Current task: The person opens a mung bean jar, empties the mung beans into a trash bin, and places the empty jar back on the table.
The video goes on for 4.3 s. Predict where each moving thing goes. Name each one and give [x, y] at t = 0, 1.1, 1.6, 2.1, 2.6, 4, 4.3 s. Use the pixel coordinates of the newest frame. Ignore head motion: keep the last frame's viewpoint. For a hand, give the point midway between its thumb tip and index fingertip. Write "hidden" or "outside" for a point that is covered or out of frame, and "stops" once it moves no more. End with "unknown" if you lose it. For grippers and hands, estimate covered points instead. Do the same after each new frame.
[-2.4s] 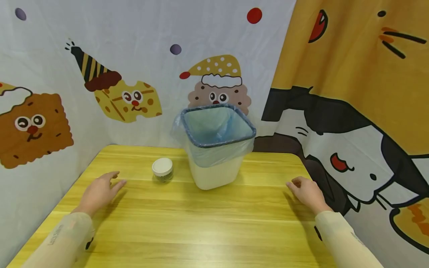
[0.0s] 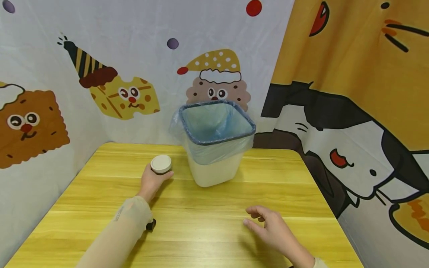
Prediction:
small clear mung bean jar: [161, 170] [168, 183] [196, 203] [206, 209] stops
round white jar lid: [161, 162] [172, 174] [204, 196] [215, 202] [214, 201] stops
left hand: [163, 168] [176, 179] [202, 202] [211, 209] [212, 211] [212, 206] [213, 209]
right hand: [245, 217] [234, 211] [220, 207] [215, 200] [212, 195] [209, 193] [211, 197]

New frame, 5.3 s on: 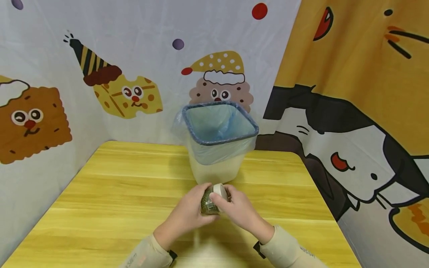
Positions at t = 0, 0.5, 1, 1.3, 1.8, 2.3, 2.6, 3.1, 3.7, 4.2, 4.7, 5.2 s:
small clear mung bean jar: [209, 202] [209, 204] [206, 201] [206, 201] [203, 200] [203, 202] [202, 203] [202, 202] [202, 202] [203, 203] [202, 201] [199, 199]
round white jar lid: [220, 194] [218, 196] [216, 193] [214, 193] [210, 194] [211, 194] [211, 197] [211, 195] [212, 196] [213, 196] [216, 191] [244, 175]
left hand: [215, 201] [214, 205] [214, 202] [212, 201] [211, 200] [211, 203] [210, 203] [210, 203] [211, 202] [211, 203] [210, 202] [204, 201]
right hand: [216, 192] [214, 195] [211, 194] [210, 195] [206, 194] [207, 192] [206, 196] [207, 193] [205, 198] [208, 194] [211, 188] [242, 172]

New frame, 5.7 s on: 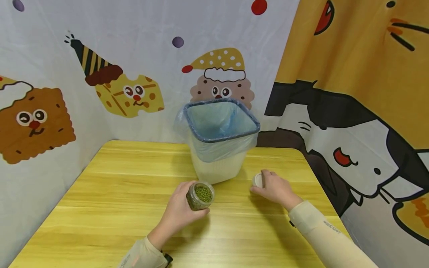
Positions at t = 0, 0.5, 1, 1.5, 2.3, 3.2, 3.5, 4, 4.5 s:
small clear mung bean jar: [200, 197] [200, 197] [201, 197] [189, 191] [161, 146] [195, 105] [198, 105] stops
round white jar lid: [259, 181] [263, 186] [267, 190] [267, 193] hidden hidden hidden hidden hidden
left hand: [205, 198] [205, 198] [205, 199] [193, 192] [165, 146] [197, 109] [197, 108] stops
right hand: [258, 180] [263, 185] [267, 190] [267, 194] [254, 174] [229, 134] stops

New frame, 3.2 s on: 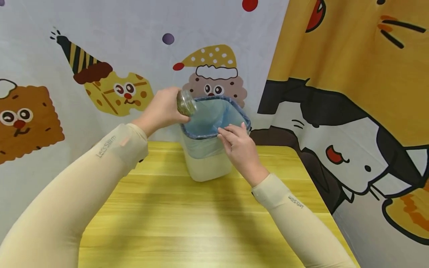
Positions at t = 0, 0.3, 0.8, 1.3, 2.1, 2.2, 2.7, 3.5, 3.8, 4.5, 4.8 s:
small clear mung bean jar: [186, 103] [188, 103] [189, 101] [190, 101] [192, 102] [192, 102] [193, 102] [196, 100] [197, 100] [200, 99] [201, 99]
left hand: [187, 107] [188, 107] [190, 104] [189, 103] [190, 105] [190, 106] [190, 105] [192, 103] [192, 102] [194, 97] [196, 96]

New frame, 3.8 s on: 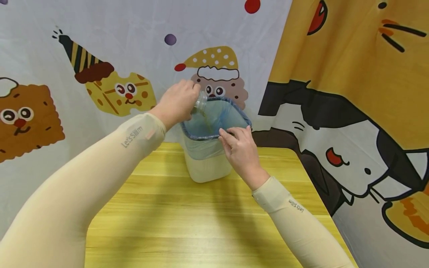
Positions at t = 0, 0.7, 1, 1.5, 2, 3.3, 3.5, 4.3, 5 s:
small clear mung bean jar: [198, 100] [202, 100] [203, 100] [205, 102] [207, 103] hidden hidden [144, 109] [154, 165]
left hand: [194, 103] [196, 97] [198, 96] [203, 94] [207, 95] [214, 103] [214, 104] [150, 109] [156, 166]

